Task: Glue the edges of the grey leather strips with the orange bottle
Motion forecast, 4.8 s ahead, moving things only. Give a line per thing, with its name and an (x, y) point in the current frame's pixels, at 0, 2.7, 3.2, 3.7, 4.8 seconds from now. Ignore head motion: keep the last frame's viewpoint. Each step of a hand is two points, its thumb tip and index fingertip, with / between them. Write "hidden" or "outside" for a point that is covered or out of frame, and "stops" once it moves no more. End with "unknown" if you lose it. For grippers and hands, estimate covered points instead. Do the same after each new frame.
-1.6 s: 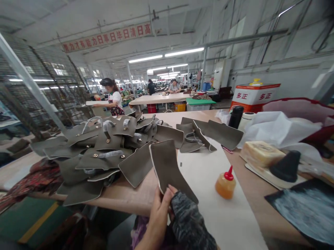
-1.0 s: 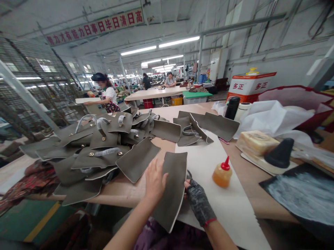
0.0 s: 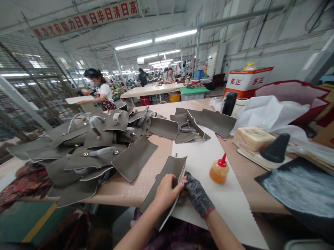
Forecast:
grey leather panel with handle: (165, 187) (168, 175) stops
orange glue bottle with red nozzle: (219, 171) hidden hidden (210, 168) (205, 189)
left hand: (180, 184)/(177, 182) (181, 170)/(183, 171) stops

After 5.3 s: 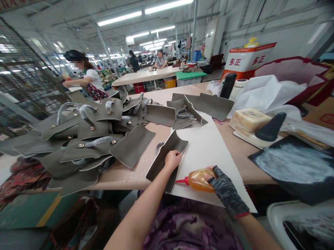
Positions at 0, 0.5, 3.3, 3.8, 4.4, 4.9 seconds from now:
grey leather panel with handle: (167, 159) (167, 160) (179, 123) stops
grey leather panel with handle: (110, 110) (110, 110) (151, 165) (151, 168) (160, 165) (160, 165)
orange glue bottle with red nozzle: (201, 180) (228, 155) hidden hidden (207, 159) (202, 151)
left hand: (180, 155)/(182, 155) (181, 159)/(182, 161) (174, 163)/(169, 159) (169, 167)/(168, 161) (176, 157)/(177, 160) (176, 157)/(179, 159)
right hand: (207, 174)/(206, 171) (230, 161)/(220, 156) unknown

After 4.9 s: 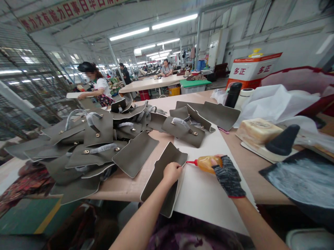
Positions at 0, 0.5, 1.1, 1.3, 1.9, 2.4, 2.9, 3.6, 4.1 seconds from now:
orange glue bottle with red nozzle: (208, 164) (209, 162) (209, 171) (209, 176) (207, 192) (207, 202) (207, 196) (208, 190) hidden
right hand: (213, 159)/(214, 158) (214, 158)/(216, 156) (215, 166)/(216, 164) (216, 170)/(216, 169) (214, 184)/(215, 183) (213, 192)/(213, 190) unknown

